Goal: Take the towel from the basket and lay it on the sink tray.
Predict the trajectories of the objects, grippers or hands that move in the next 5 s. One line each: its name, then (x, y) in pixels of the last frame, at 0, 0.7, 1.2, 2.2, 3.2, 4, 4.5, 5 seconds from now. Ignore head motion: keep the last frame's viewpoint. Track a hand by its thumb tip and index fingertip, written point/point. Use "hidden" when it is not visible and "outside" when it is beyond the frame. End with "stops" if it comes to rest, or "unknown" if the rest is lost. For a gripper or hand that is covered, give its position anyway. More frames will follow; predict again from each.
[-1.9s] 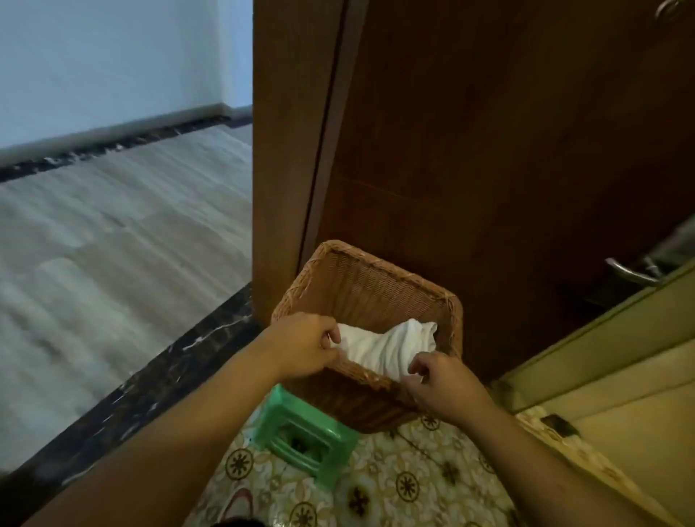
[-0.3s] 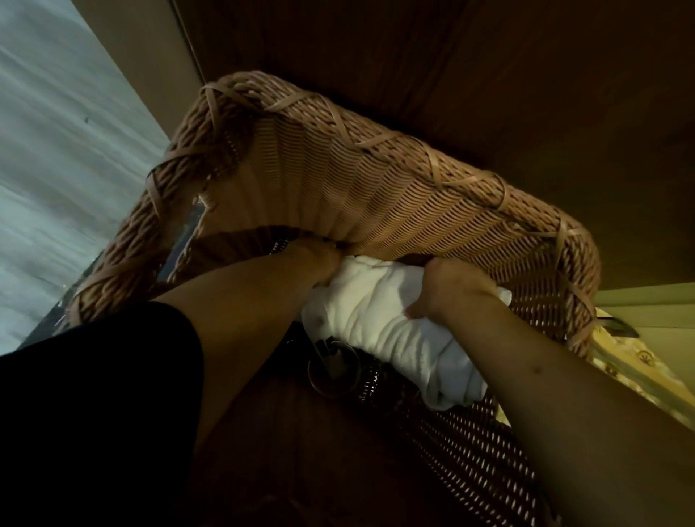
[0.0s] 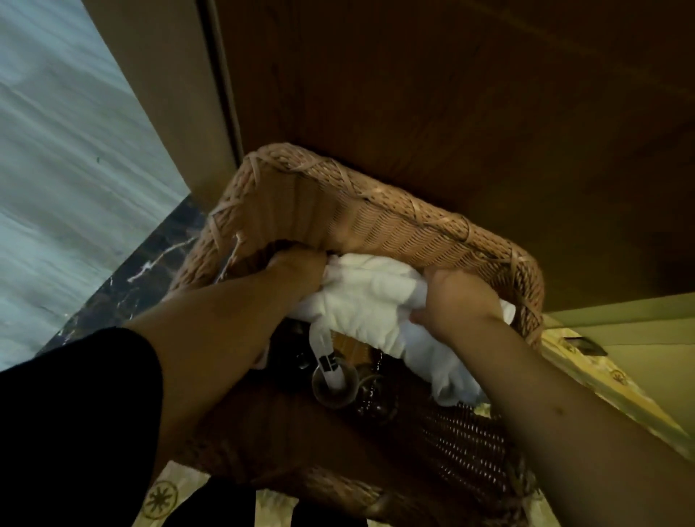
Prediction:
white folded towel: (389, 315) (571, 301) hidden hidden hidden hidden hidden hidden
left hand: (321, 279)/(316, 259) (363, 228)/(341, 195) unknown
right hand: (408, 308)/(427, 276) (673, 292)/outside unknown

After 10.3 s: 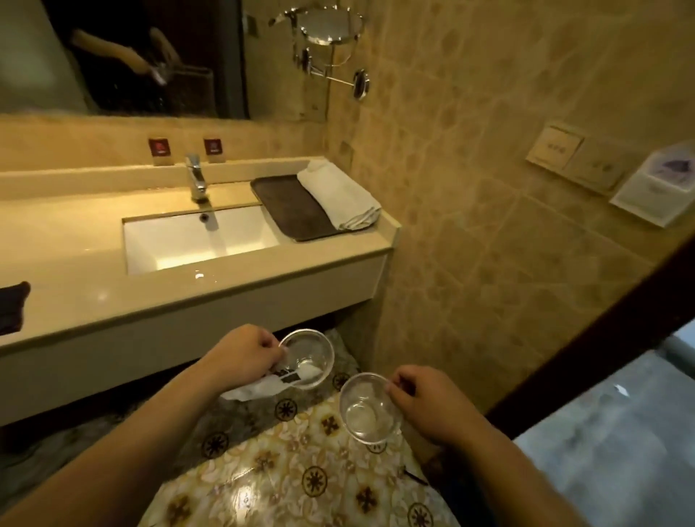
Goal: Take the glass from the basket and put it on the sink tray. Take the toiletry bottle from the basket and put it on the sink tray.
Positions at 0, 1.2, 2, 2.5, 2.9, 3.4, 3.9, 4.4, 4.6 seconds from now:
clear cup with white sachet: (303, 360) (271, 182) stops
empty clear cup: (369, 409) (305, 197) (283, 187) stops
left hand: (285, 347)/(273, 369) (263, 174)/(261, 181) (264, 170)/(267, 172) (266, 170)/(267, 174) (265, 166)/(264, 175) (266, 187)/(261, 190) (338, 221)/(333, 220) (511, 383)/(502, 369) (603, 494)/(599, 480)
right hand: (383, 386)/(389, 400) (319, 187)/(319, 193) (293, 181)/(291, 185) (291, 180)/(290, 185) (291, 178)/(289, 182) (301, 183)/(303, 189) (369, 228)/(373, 235) (538, 438)/(540, 450) outside

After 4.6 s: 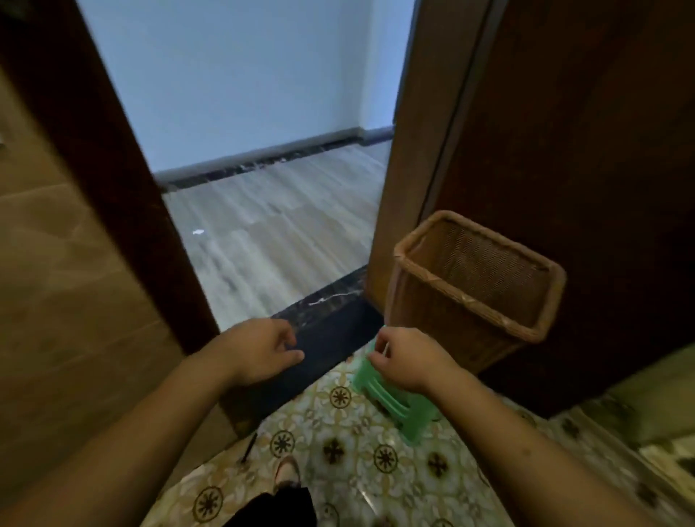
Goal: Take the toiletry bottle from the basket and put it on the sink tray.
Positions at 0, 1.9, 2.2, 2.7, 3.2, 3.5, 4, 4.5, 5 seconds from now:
white square pump bottle: hidden hidden (436, 272) (429, 208) (222, 351) outside hidden hidden hidden
black pump bottle with white label: hidden (436, 311) (465, 276) (472, 223) (303, 298) (115, 504) outside hidden hidden
left hand: (305, 354)/(293, 349) (428, 273)/(424, 272) (444, 240)/(441, 240) (438, 165)/(431, 160) (209, 296)/(198, 293) outside unknown
right hand: (365, 354)/(375, 355) (446, 293)/(442, 290) (470, 256)/(470, 253) (471, 193)/(475, 191) (293, 271)/(294, 265) (40, 517)/(48, 505) unknown

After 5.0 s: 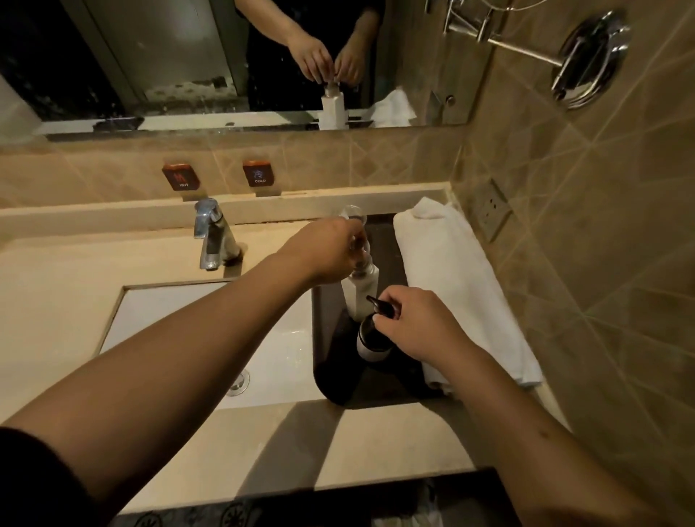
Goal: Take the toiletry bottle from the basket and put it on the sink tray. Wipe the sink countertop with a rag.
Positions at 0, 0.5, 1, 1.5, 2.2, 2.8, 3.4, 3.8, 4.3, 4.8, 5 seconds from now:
black pump bottle with white label: (375, 337) (365, 344) (365, 346) (359, 352) (359, 352) hidden hidden hidden hidden hidden hidden
dark folded rag: hidden hidden hidden outside outside outside outside (38, 451) (63, 400) (7, 361) (44, 347)
left hand: (361, 253)/(363, 240) (359, 238)/(361, 228) (365, 249)/(356, 231) (239, 323)/(234, 311) outside outside outside outside unknown
right hand: (372, 317)/(376, 311) (357, 319)/(361, 316) (359, 326)/(364, 302) (319, 318)/(327, 293) outside outside outside outside outside/(30, 359) outside outside

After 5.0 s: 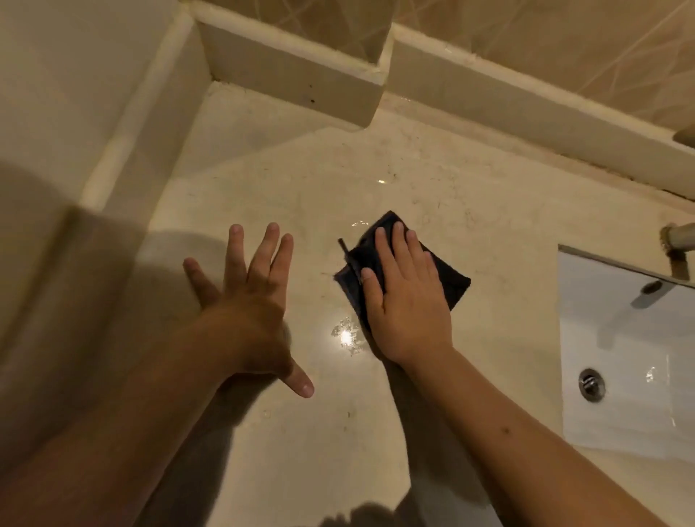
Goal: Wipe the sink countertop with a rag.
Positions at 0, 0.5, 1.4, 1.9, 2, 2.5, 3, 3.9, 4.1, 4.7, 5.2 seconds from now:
dark folded rag: (400, 277) (485, 359) (483, 280) (411, 346) (379, 329) (445, 246) (387, 305) (436, 267) (522, 286) (312, 330) (540, 285)
left hand: (321, 400)/(283, 234) (321, 403)/(283, 234) (317, 405)/(283, 233) (319, 394)/(277, 233) (321, 392)/(274, 233) (318, 403)/(281, 232) (314, 401)/(283, 232) (321, 397)/(281, 233) (324, 398)/(281, 231) (342, 430)/(261, 282) (344, 444)/(260, 282)
right hand: (372, 269)/(386, 231) (451, 347)/(472, 309) (459, 267)/(473, 237) (370, 346)/(379, 298) (337, 336)/(343, 285) (417, 231)/(422, 204) (410, 273)/(390, 259) (429, 261)/(429, 239) (528, 279)/(528, 271) (302, 340)/(304, 314) (541, 271)/(539, 263)

